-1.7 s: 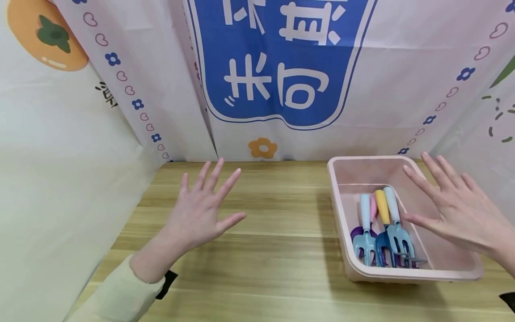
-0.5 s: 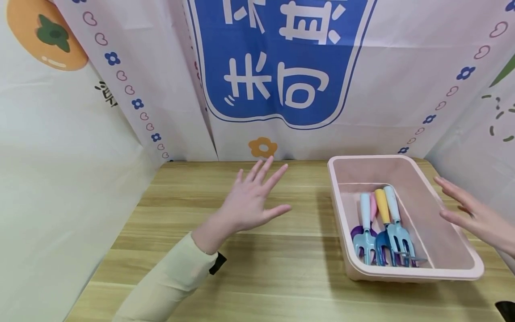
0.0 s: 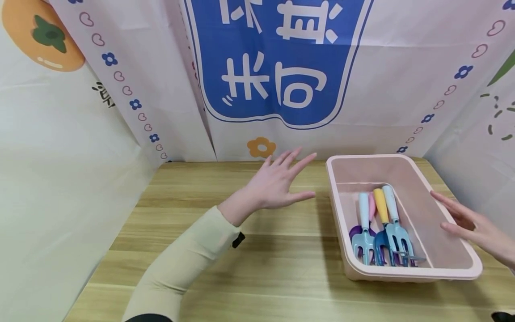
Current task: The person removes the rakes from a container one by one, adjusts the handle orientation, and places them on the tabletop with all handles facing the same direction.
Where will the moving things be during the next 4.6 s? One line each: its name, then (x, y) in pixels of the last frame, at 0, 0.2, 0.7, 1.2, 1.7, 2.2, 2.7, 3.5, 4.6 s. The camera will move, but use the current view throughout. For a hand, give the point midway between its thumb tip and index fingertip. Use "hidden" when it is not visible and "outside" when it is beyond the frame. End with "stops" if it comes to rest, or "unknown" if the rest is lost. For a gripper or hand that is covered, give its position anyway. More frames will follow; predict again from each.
light blue toy rake: (365, 230) (365, 230) (365, 230) (365, 230) (365, 230) (361, 232) (356, 233) (357, 231) (349, 211)

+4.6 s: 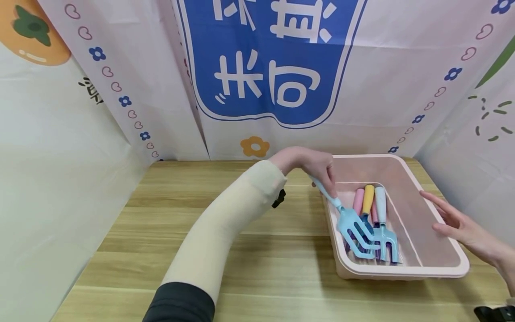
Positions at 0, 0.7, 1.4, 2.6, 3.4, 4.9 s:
light blue toy rake: (342, 211) (314, 195) (273, 188) (199, 193) (190, 192) (190, 191)
left hand: (323, 195) (291, 185) (252, 195) (191, 199) (182, 196) (180, 186)

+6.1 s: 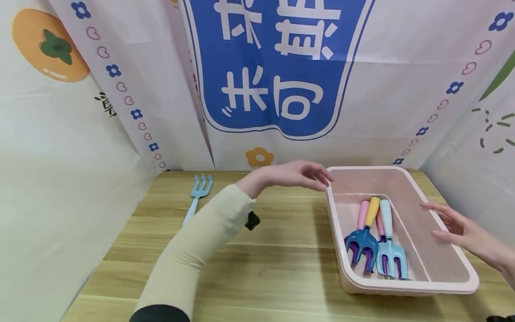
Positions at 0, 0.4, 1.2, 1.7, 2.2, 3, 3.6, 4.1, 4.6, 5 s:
dark blue toy rake with yellow handle: (367, 228) (367, 228) (367, 228) (365, 231) (358, 230) (347, 234) (347, 234) (348, 238) (348, 237) (359, 227)
left hand: (321, 185) (352, 190) (373, 214) (375, 231) (367, 235) (357, 233) (354, 225) (345, 228) (341, 227) (346, 218)

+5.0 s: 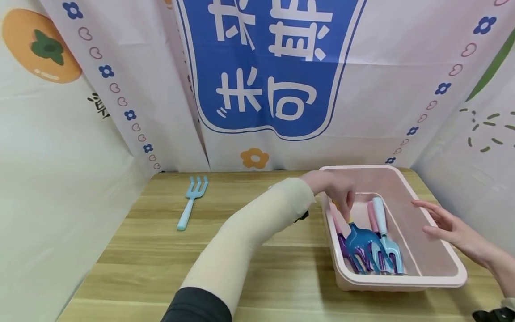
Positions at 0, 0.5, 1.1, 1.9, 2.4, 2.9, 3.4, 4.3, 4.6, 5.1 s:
dark blue toy rake with yellow handle: (352, 225) (354, 203) (309, 191) (249, 201) (229, 200) (216, 198) stops
left hand: (339, 216) (333, 198) (294, 194) (241, 207) (221, 206) (209, 202) (210, 201) (211, 204) (211, 204) (227, 193)

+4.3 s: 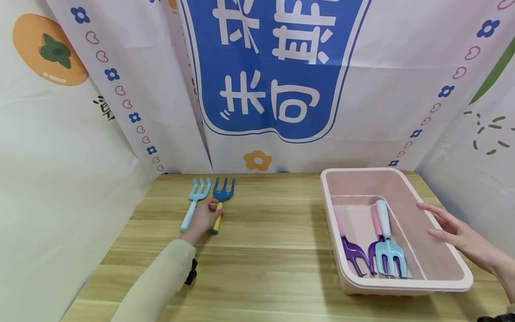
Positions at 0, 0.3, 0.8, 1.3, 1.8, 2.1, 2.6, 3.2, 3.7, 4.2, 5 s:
left hand: (214, 206) (214, 206) (230, 195) (268, 193) (297, 187) (311, 186) (340, 184) (365, 215) (360, 228) (359, 231) (354, 235)

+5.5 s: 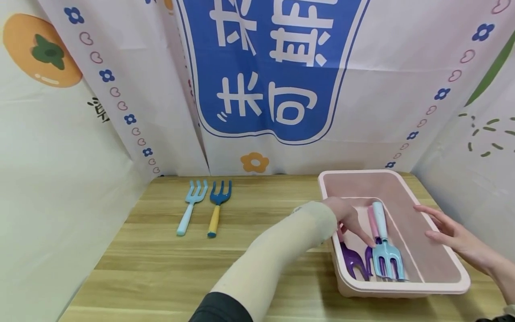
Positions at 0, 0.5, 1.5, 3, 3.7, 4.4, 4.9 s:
purple toy rake with pink handle: (342, 243) (344, 244) (346, 238) (301, 196) (266, 203) (248, 204) (246, 204)
left hand: (352, 239) (355, 228) (335, 228) (289, 201) (256, 210) (240, 209) (240, 207)

